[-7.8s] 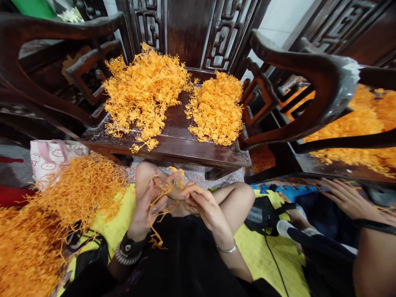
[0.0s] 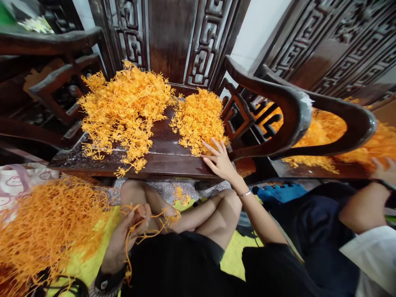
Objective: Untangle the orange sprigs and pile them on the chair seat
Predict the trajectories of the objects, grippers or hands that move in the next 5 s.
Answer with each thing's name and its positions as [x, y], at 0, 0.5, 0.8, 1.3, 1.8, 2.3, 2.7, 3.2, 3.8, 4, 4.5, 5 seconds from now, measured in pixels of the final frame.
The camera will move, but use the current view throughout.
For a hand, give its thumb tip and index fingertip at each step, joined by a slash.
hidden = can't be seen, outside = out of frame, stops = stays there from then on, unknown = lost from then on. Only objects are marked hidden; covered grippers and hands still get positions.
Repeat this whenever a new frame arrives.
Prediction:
tangled orange sprig: [158, 219] [159, 213] [159, 208] [155, 210] [158, 212] [163, 213] [165, 214] [164, 215] [165, 217] [166, 214] [168, 218] [172, 214]
right hand: [205, 158]/[200, 156] [196, 156]/[188, 155] [188, 159]/[184, 155] [183, 152]/[184, 155] [204, 137]/[206, 141] [210, 146]/[209, 149] [196, 150]/[197, 151] [217, 139]/[205, 142] [214, 136]/[216, 137] [223, 135]/[219, 135] [204, 164]/[204, 163] [187, 197]/[176, 196]

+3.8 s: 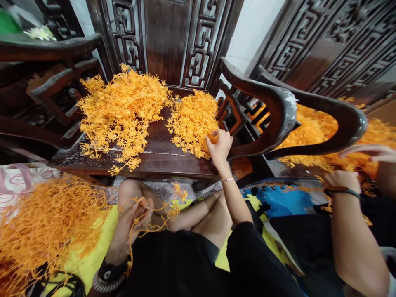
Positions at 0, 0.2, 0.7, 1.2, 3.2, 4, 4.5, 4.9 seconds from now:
tangled orange sprig: [157, 213] [158, 210] [159, 213] [162, 209] [196, 203] [176, 192] [180, 193] [186, 199]
left hand: [143, 201]/[141, 205] [143, 199]/[142, 205] [144, 201]/[146, 208] [149, 192]/[152, 199] [103, 220]/[112, 214] [167, 202]/[167, 196] [174, 204]/[176, 197] [170, 199]/[175, 197]
right hand: [207, 135]/[210, 136] [214, 133]/[211, 134] [192, 160]/[193, 160] [177, 193]/[168, 193] [199, 182]/[197, 196] [193, 206]/[181, 192] [178, 198]/[176, 205] [187, 195]/[187, 212]

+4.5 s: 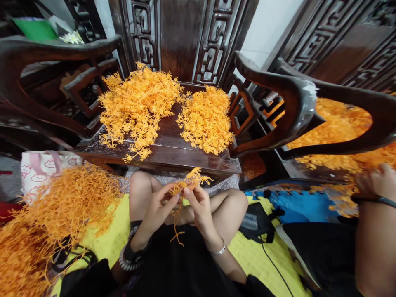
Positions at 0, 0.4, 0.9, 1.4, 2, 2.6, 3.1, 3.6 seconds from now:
tangled orange sprig: [187, 184] [193, 190] [199, 195] [199, 194] [208, 201] [192, 205] [187, 205] [191, 203]
left hand: [181, 193]/[183, 188] [177, 188]/[182, 188] [175, 189]/[181, 187] [161, 185]/[168, 184] [177, 192]/[182, 188] [168, 187]/[170, 202] [168, 193]/[181, 196] [149, 180]/[150, 194]
right hand: [185, 188]/[183, 194] [193, 185]/[193, 202] [198, 189]/[197, 209] [202, 195]/[203, 222] [220, 198]/[214, 225] [190, 201]/[196, 230] [184, 200]/[184, 227] [187, 196]/[192, 228]

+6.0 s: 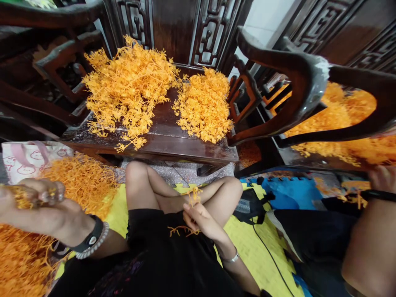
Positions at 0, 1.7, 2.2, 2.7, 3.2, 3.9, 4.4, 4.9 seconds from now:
tangled orange sprig: [192, 202] [175, 198] [171, 201] [178, 196] [179, 193] [174, 212] [203, 213] [217, 205]
right hand: [185, 205]/[194, 233] [158, 206]/[175, 223] [168, 214]/[184, 233] [186, 179]/[194, 208] [184, 179]/[191, 207] [176, 214]/[190, 242] [200, 201]/[202, 223] [237, 188]/[234, 180]

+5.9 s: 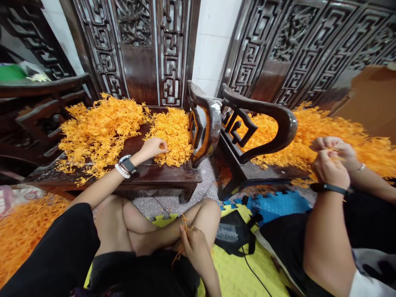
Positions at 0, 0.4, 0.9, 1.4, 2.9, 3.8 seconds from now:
tangled orange sprig: [184, 231] [179, 226] [121, 224] hidden hidden hidden
left hand: [168, 150]/[165, 150] [151, 162]/[152, 163] [125, 228]/[130, 232] [9, 226]/outside [98, 176]/[98, 177] [129, 129]/[131, 124]
right hand: [192, 220]/[190, 213] [171, 222]/[172, 231] [118, 213]/[108, 210] [121, 218]/[126, 205] [129, 200]/[124, 193] [114, 168]/[114, 157]

